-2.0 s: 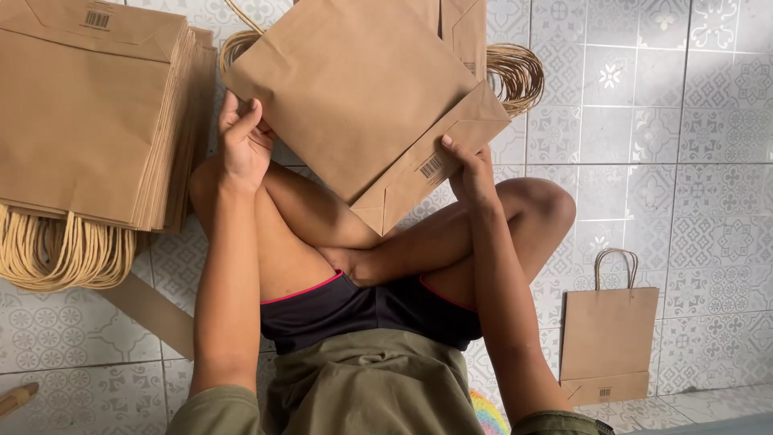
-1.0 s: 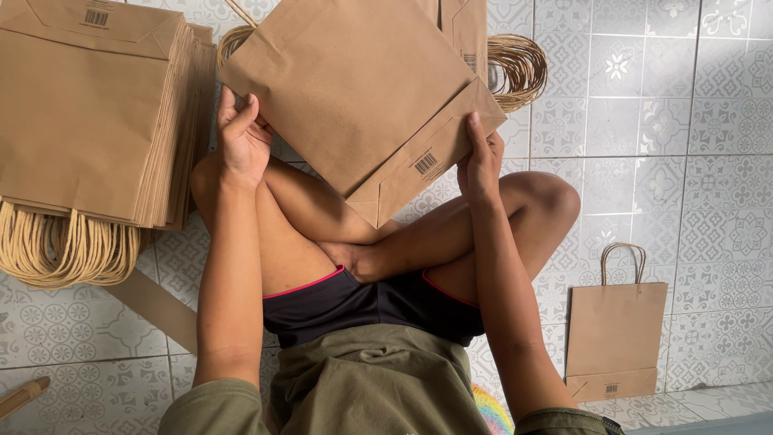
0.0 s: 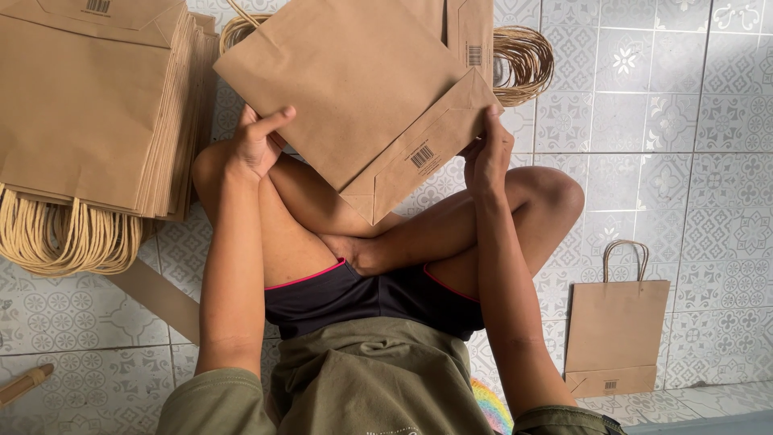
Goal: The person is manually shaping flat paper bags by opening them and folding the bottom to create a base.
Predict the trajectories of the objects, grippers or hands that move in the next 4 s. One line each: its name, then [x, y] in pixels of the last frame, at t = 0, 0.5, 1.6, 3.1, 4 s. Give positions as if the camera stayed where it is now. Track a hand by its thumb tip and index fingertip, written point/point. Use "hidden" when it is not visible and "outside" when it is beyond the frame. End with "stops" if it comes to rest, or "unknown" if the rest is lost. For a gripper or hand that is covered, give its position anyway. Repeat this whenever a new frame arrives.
brown paper bag with twisted handles: [354, 85] [343, 73] [360, 64] [363, 66] [367, 75]
left hand: [291, 105]/[278, 77] [289, 102]/[287, 91] [313, 124]/[317, 104] [309, 117]/[313, 104] [307, 116]/[308, 105]
right hand: [493, 108]/[471, 131] [414, 137]/[424, 125] [400, 137]/[417, 125] [390, 145]/[404, 143] [413, 145]/[427, 115]

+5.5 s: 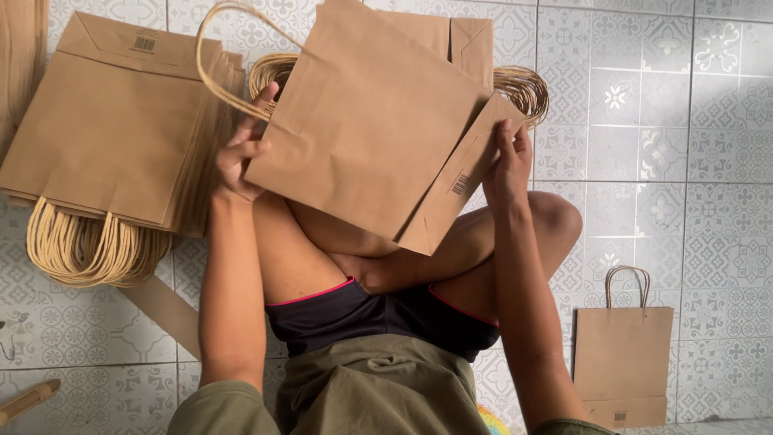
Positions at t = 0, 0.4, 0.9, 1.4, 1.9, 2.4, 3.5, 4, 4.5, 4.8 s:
brown paper bag with twisted handles: [380, 127] [349, 54] [418, 56] [427, 89] [436, 96] [445, 149] [459, 234] [418, 224] [392, 219] [395, 192]
left hand: [268, 146]/[271, 85] [290, 131]/[280, 117] [389, 193]/[380, 187] [372, 167]/[336, 165] [358, 169]/[382, 124] [279, 201]/[288, 144] [349, 313]/[382, 289] [115, 266]/[263, 161] [252, 197]/[245, 161] [276, 216]/[211, 141]
right hand: [509, 120]/[506, 106] [460, 101]/[473, 51] [392, 146]/[426, 81] [428, 137]/[418, 152] [444, 151]/[455, 153] [529, 210]/[548, 224] [446, 287]/[556, 244] [531, 210]/[522, 210] [486, 339]/[492, 228] [476, 301]/[486, 268]

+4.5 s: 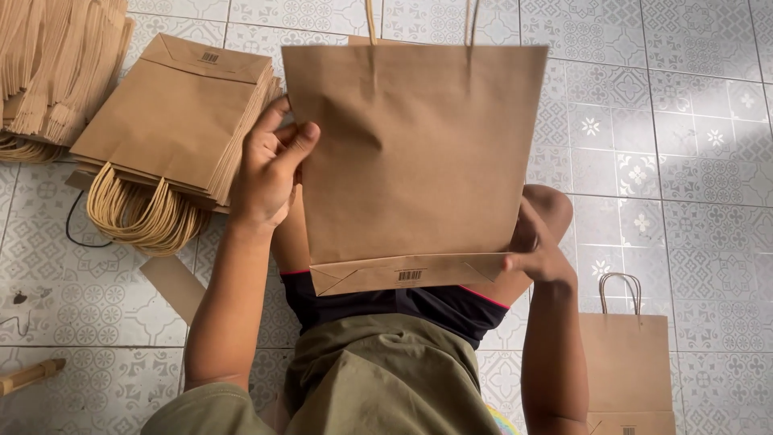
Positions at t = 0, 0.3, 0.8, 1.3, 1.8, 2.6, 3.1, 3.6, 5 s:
brown paper bag with twisted handles: [413, 167] [417, 142] [430, 114] [396, 161] [402, 164] [413, 98] [423, 97] [417, 98] [417, 98]
left hand: [312, 124]/[309, 99] [332, 133]/[286, 85] [404, 186]/[418, 189] [345, 218]/[357, 187] [342, 207]/[336, 179] [284, 76]/[333, 61] [303, 73]/[310, 79] [306, 91]/[291, 61] [394, 101]/[388, 74]
right hand: [492, 268]/[494, 181] [482, 242]/[490, 214] [393, 279]/[406, 210] [492, 219]/[487, 194] [488, 217]/[490, 194] [474, 150]/[452, 144] [469, 127]/[455, 121] [467, 121]/[488, 98] [456, 128]/[473, 104]

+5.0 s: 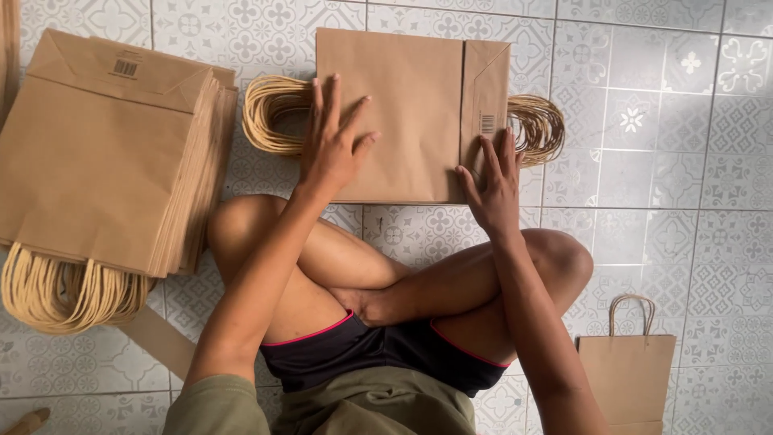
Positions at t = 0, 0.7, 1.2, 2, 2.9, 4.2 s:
brown paper bag with twisted handles: [94, 147] [94, 147] [94, 147] [106, 158] [111, 155] [336, 257]
left hand: [377, 134]/[368, 97] [348, 125]/[347, 102] [330, 141]/[325, 113] [31, 317]/[0, 317] [12, 335]/outside outside/[291, 350]
right hand: [459, 169]/[483, 135] [471, 158]/[496, 137] [470, 158]/[488, 135] [172, 87]/[176, 70] [182, 116]/[167, 51] [424, 378]/[456, 357]

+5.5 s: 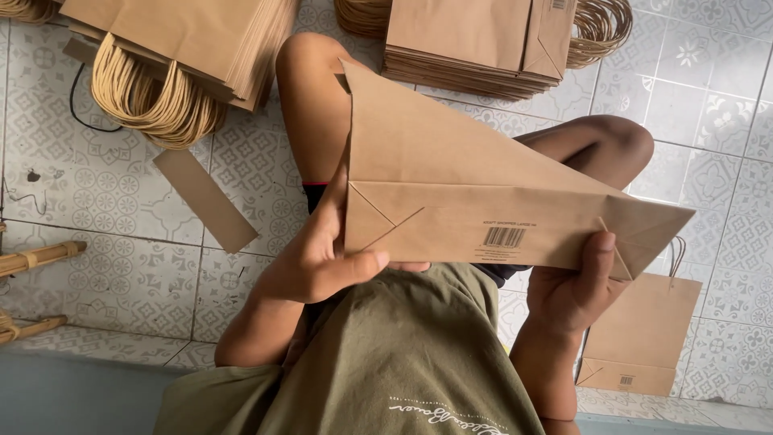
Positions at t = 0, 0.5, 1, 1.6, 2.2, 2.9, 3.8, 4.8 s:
brown paper bag with twisted handles: [465, 187] [474, 168] [455, 163] [459, 162] [448, 148] [468, 169] [395, 136] [434, 174]
left hand: [381, 258]/[363, 142] [391, 215]/[397, 176] [382, 216]/[394, 179] [392, 220]/[397, 194] [380, 202]/[384, 170] [334, 201]/[362, 175] [407, 227]/[411, 199] [427, 228]/[435, 204]
right hand: [610, 239]/[619, 206] [586, 237]/[616, 210] [560, 233]/[586, 211] [557, 234]/[584, 209] [584, 233]/[568, 214] [537, 232]/[559, 207] [504, 251]/[511, 259] [526, 235]/[535, 231]

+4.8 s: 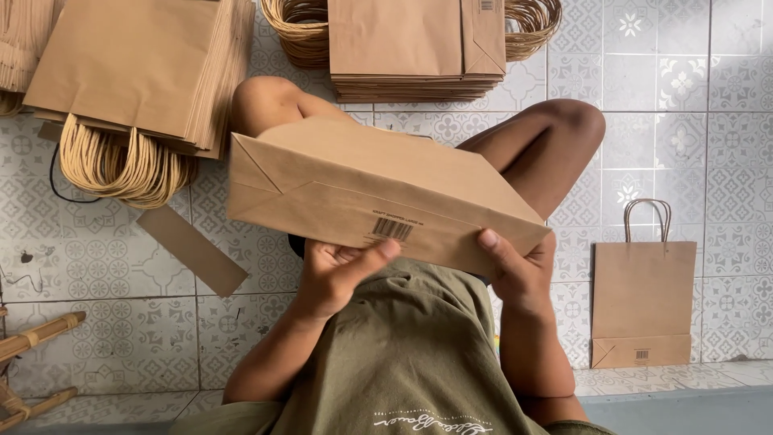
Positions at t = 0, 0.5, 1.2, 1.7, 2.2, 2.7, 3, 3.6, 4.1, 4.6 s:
brown paper bag with twisted handles: [380, 187] [450, 199] [419, 165] [389, 151] [411, 163] [372, 126] [412, 150] [417, 95] [351, 129] [359, 105]
left hand: [383, 239]/[388, 215] [316, 226]/[350, 213] [333, 242]/[329, 183] [334, 283]/[351, 212] [327, 234]/[316, 163] [304, 211]/[280, 159] [319, 216]/[298, 174] [370, 198]/[382, 160] [267, 153]/[275, 134] [290, 161]/[281, 141]
right hand: [480, 229]/[488, 224] [621, 243]/[548, 182] [536, 219]/[540, 170] [529, 236]/[530, 150] [503, 227]/[551, 159] [482, 238]/[519, 169] [488, 224]/[501, 202] [372, 260]/[379, 196] [483, 168]/[477, 153] [486, 169]/[485, 161]

